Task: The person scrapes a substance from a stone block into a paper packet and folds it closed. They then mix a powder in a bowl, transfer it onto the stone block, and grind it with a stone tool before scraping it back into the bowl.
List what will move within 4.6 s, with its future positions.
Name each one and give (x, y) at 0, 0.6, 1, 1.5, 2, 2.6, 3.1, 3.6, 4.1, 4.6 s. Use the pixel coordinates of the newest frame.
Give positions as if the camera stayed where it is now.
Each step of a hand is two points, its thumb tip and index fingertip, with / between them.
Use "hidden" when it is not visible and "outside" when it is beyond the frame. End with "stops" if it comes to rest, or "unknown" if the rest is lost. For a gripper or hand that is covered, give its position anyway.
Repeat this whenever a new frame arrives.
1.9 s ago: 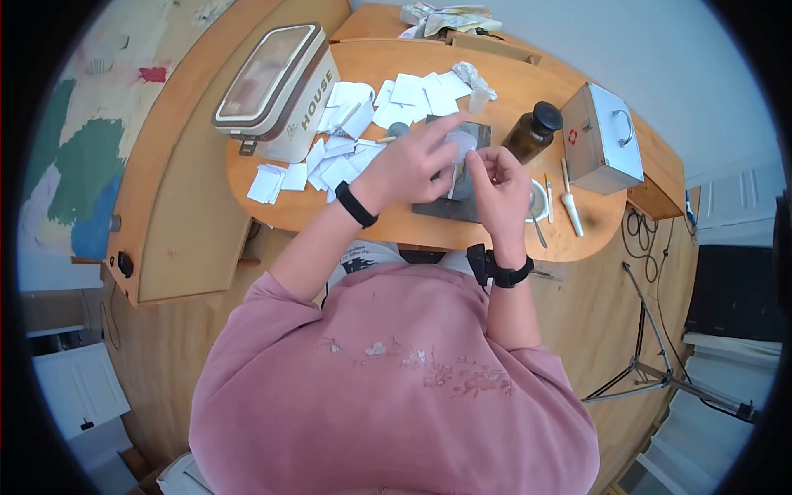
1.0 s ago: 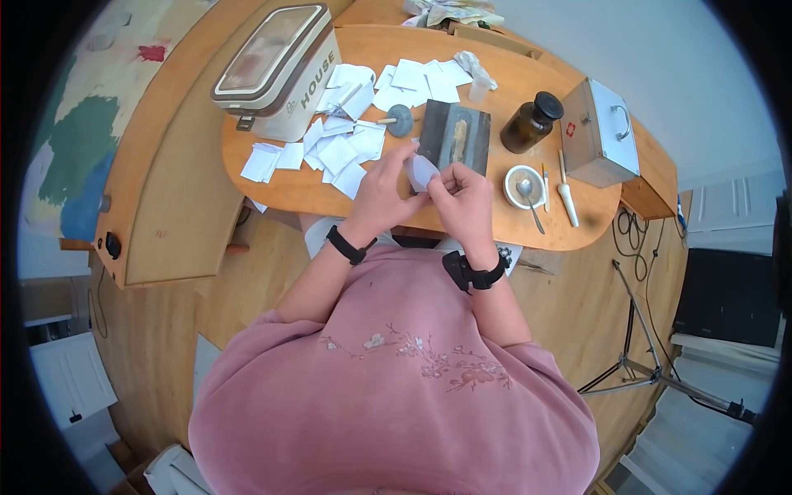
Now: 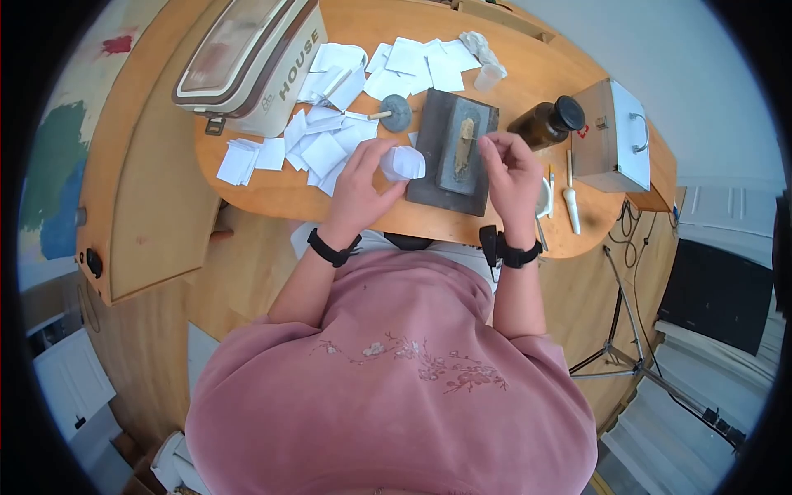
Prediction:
right hand: (484, 142)/(484, 142) (480, 162)/(478, 152) (481, 166)/(480, 157) (485, 163)/(481, 155) (493, 155)/(491, 148) (494, 145)/(493, 140) (495, 143)/(494, 138) (491, 151)/(490, 147) (492, 158)/(486, 152) (480, 175)/(476, 165)

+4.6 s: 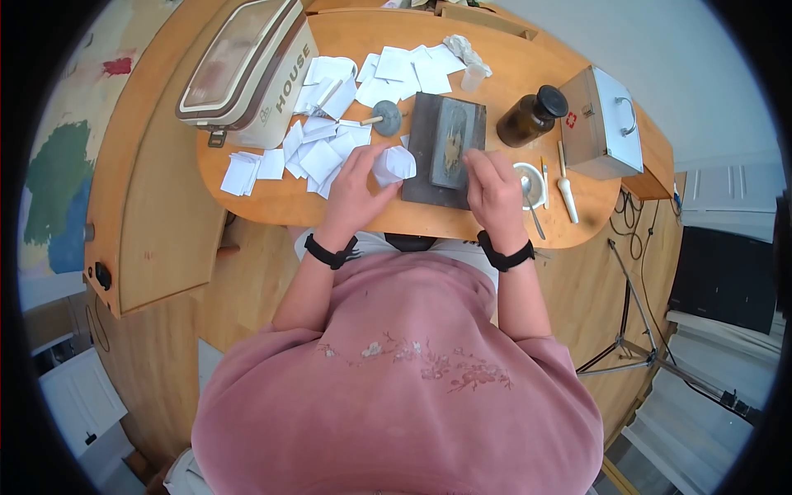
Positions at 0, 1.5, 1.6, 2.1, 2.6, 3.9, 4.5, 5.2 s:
white paper packet: (395, 165) (393, 165) (394, 164) (399, 154) (405, 147) (402, 145) (402, 148) (423, 144)
thin metal spatula: (459, 147) (454, 144) (456, 148) (459, 143) (460, 139) (450, 172) (455, 166) (446, 166)
left hand: (395, 183)/(386, 147) (392, 183)/(384, 147) (393, 182)/(385, 145) (399, 172)/(391, 135) (407, 163)/(397, 132) (397, 166)/(397, 124) (401, 169)/(392, 129) (420, 165)/(420, 120)
right hand: (469, 168)/(464, 158) (464, 172)/(455, 155) (466, 173)/(456, 156) (469, 172)/(464, 151) (471, 167)/(468, 150) (450, 196)/(458, 188) (456, 193)/(459, 177) (456, 207)/(454, 185)

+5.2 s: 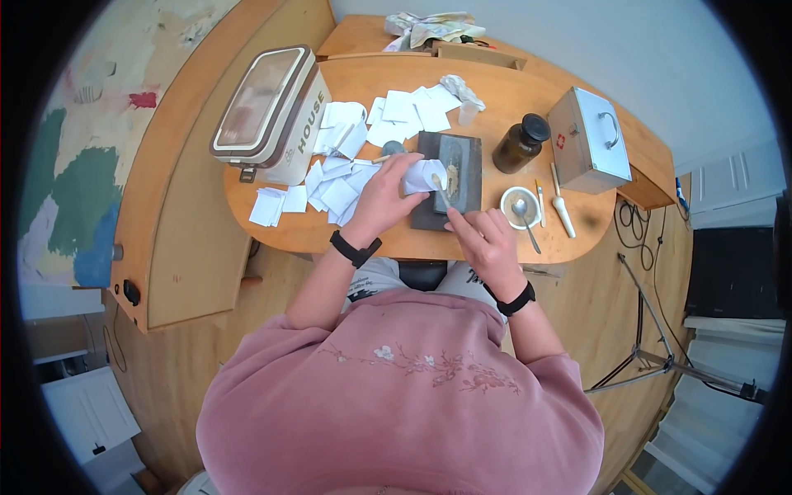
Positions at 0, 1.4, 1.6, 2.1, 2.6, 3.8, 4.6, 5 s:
white paper packet: (424, 177) (411, 186) (412, 184) (415, 179) (425, 180) (414, 179) (423, 178) (409, 175)
thin metal spatula: (443, 194) hidden (449, 191) (452, 179) (439, 192) (452, 171) (437, 181) (449, 198)
left hand: (424, 195)/(421, 157) (413, 205)/(407, 169) (413, 203)/(407, 168) (415, 198)/(408, 164) (426, 198)/(421, 161) (415, 197)/(408, 163) (426, 197)/(421, 160) (412, 194)/(403, 161)
right hand: (454, 229)/(450, 209) (455, 223)/(454, 222) (453, 214)/(453, 208) (456, 207)/(454, 189) (448, 215)/(449, 199) (453, 197)/(453, 183) (456, 194)/(453, 190) (456, 218)/(458, 210)

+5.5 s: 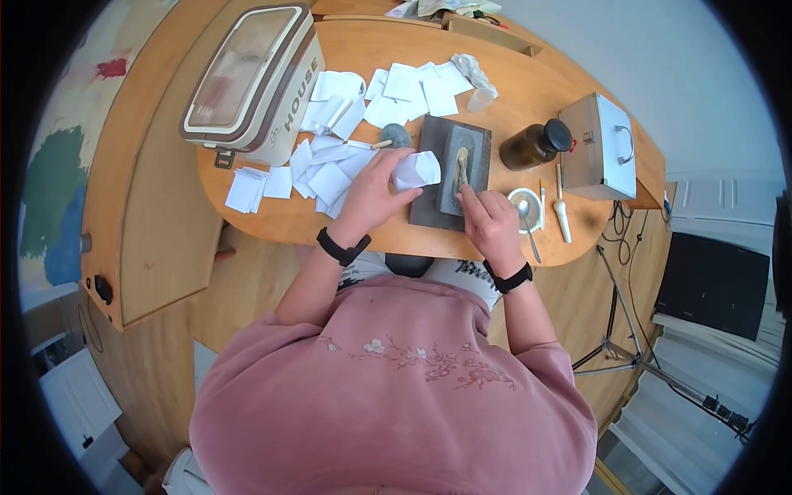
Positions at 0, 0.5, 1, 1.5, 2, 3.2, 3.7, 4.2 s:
white paper packet: (417, 171) (432, 166) (436, 180) (417, 173) (407, 176) (415, 180) stops
thin metal spatula: (463, 173) (464, 190) (454, 193) (492, 175) (469, 167) (471, 168) (473, 161) (473, 176)
left hand: (418, 191)/(412, 150) (430, 186)/(427, 147) (435, 200)/(435, 160) (416, 193)/(413, 154) (409, 196)/(402, 159) (415, 201)/(410, 163) stops
right hand: (461, 201)/(465, 187) (467, 221)/(470, 205) (470, 204)/(464, 198) (499, 194)/(499, 179) (478, 194)/(472, 177) (486, 187)/(481, 176) stops

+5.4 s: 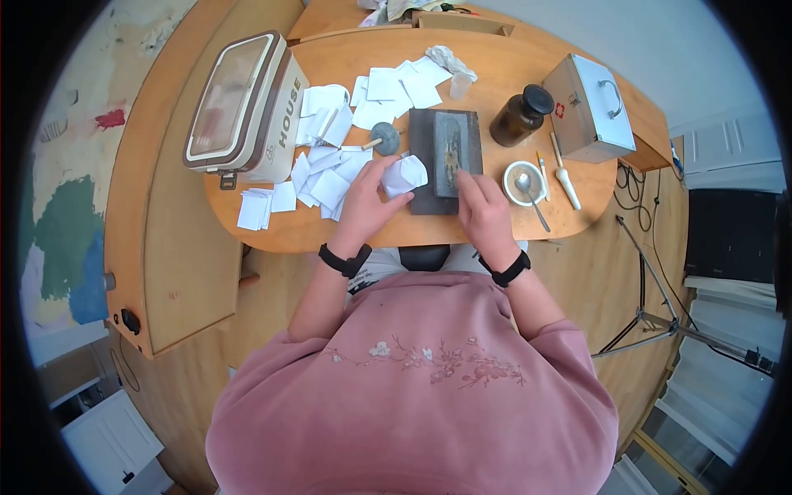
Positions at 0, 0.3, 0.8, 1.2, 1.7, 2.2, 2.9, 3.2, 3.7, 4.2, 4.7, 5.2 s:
thin metal spatula: (457, 163) (455, 164) (461, 159) (450, 178) (452, 175) (465, 177) (419, 194) (467, 184) (461, 169) (455, 182) (448, 187) (460, 178)
right hand: (464, 190)/(458, 173) (477, 188)/(465, 173) (474, 190)/(467, 173) (448, 205)/(451, 189) (452, 193)/(449, 182) (483, 187)/(472, 178) (441, 216)/(430, 198) (468, 209)/(471, 191) (463, 191)/(465, 177) (458, 196)/(463, 195) (444, 200)/(448, 207) (470, 185)/(458, 195)

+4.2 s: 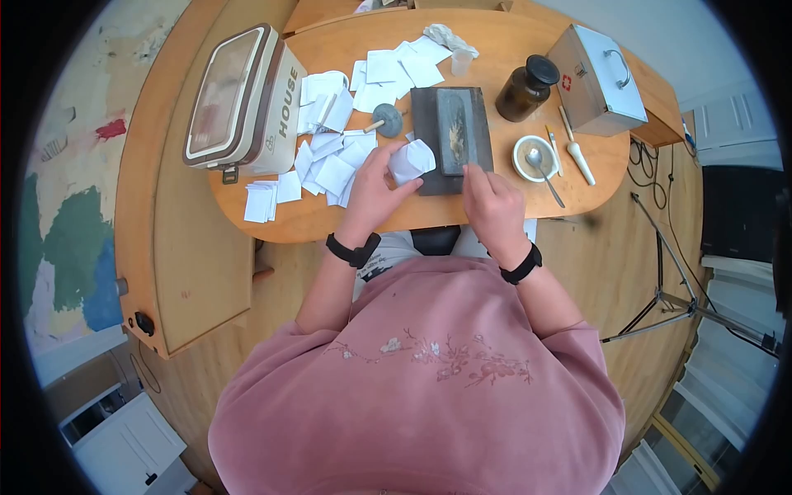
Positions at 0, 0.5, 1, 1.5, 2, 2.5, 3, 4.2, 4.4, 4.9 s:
thin metal spatula: (462, 158) (454, 164) (467, 154) (469, 159) (470, 141) (462, 141) (462, 142) (457, 162) (457, 158) (472, 154)
right hand: (466, 173)/(471, 171) (451, 178)/(455, 185) (477, 161)/(465, 172) (493, 164)/(479, 174) (481, 157)/(482, 151) (472, 171)/(469, 157) (477, 164)/(476, 151) (449, 178)/(451, 182) (460, 170)/(453, 179) (497, 160)/(480, 170)

